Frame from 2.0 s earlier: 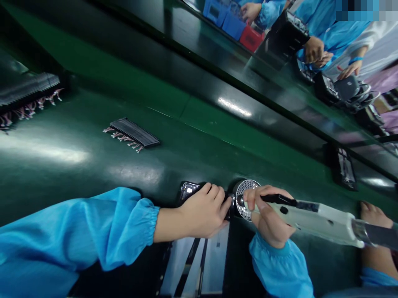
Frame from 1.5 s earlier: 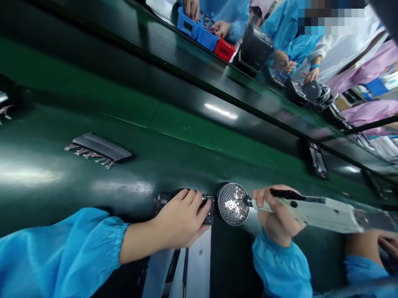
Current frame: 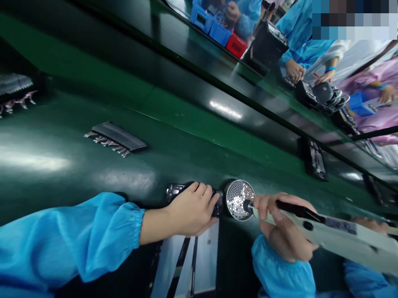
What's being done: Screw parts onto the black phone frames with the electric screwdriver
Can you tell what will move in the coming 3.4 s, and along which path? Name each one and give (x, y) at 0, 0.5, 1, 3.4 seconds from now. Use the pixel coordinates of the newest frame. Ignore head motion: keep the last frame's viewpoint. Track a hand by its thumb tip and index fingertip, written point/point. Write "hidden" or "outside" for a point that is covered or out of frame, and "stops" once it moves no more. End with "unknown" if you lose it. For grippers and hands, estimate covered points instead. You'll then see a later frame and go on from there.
white electric screwdriver: (323, 232) (277, 227) (274, 223) hidden
black phone frame with silver panels: (189, 248) (174, 254) (173, 253) (244, 148)
left hand: (216, 218)/(217, 194) (217, 218)/(215, 197) (217, 218)/(215, 197) (199, 166)/(212, 155)
right hand: (270, 208)/(278, 199) (235, 209)/(239, 201) (231, 208)/(235, 204) unknown

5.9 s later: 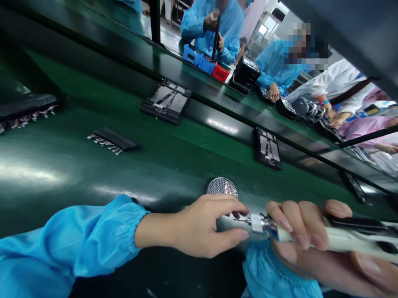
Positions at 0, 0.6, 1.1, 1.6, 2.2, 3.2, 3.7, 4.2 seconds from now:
white electric screwdriver: hidden (332, 231) (329, 236) (335, 241) (334, 244) (343, 203) (298, 176) (319, 183)
black phone frame with silver panels: (268, 149) (268, 149) (268, 149) (268, 149) (268, 149) (268, 149) (239, 137) (213, 138)
left hand: (247, 236)/(250, 216) (254, 243)/(262, 232) (254, 242)/(252, 238) (256, 236)/(246, 228) (256, 252)/(244, 229) (225, 179)/(220, 182) (239, 150)/(240, 144) (187, 150)/(206, 141)

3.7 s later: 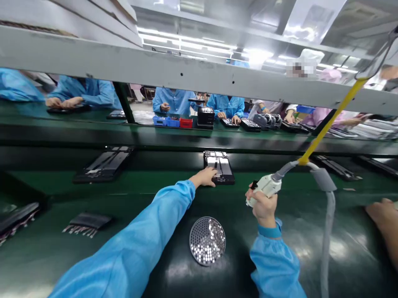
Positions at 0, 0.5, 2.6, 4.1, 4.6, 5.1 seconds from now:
white electric screwdriver: (263, 189) (274, 191) (201, 225) (218, 207) (280, 242) (209, 230)
black phone frame with silver panels: (218, 167) (178, 188) (128, 289) outside outside outside
left hand: (218, 180)/(218, 174) (157, 207)/(173, 190) (98, 224)/(100, 223) (180, 274)/(185, 246) (183, 277)/(186, 254) (183, 278)/(187, 251)
right hand: (252, 192)/(252, 187) (261, 196)/(257, 190) (191, 230)/(190, 221) (206, 210)/(207, 195) (254, 173)/(258, 176) (199, 219)/(200, 212)

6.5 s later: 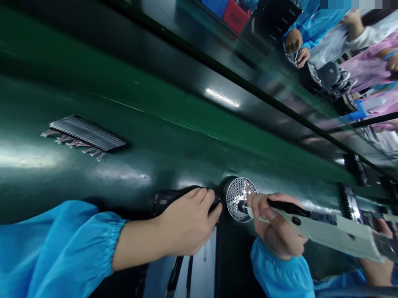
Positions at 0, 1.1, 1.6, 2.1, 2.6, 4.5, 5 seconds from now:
white electric screwdriver: (311, 225) (325, 269) (280, 260) (275, 259) (270, 262) (285, 247) (276, 248)
left hand: (214, 226)/(220, 204) (213, 225)/(211, 189) (215, 227)/(212, 189) (215, 227)/(212, 189) (215, 226)/(212, 189) (210, 229)/(213, 211) (211, 231)/(212, 212)
right hand: (270, 211)/(275, 199) (273, 239)/(283, 225) (244, 234)/(249, 222) (237, 234)/(241, 223) (235, 235)/(239, 232) (271, 241)/(253, 231) unknown

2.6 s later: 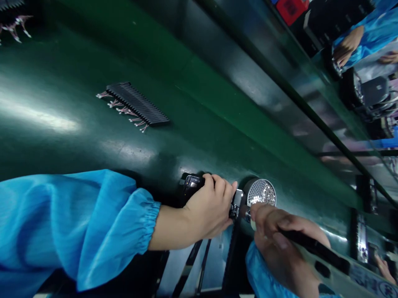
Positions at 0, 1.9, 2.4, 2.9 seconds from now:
white electric screwdriver: (323, 265) (326, 255) (318, 253) (310, 252)
left hand: (233, 218)/(234, 182) (230, 220)/(233, 203) stops
right hand: (276, 231)/(284, 230) (308, 246)/(285, 232) unknown

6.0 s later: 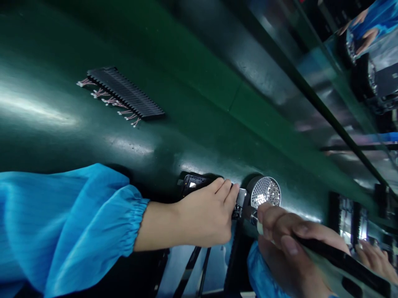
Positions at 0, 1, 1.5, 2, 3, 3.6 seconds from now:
white electric screwdriver: (330, 267) outside outside outside (370, 190) (367, 199)
black phone frame with silver panels: (203, 244) (191, 237) (183, 229) (190, 144) (212, 46) (212, 46)
left hand: (232, 221)/(234, 204) (231, 217)/(233, 202) (222, 239)/(232, 223) (202, 204)/(224, 193) (216, 154)/(224, 140) (215, 156)/(229, 146)

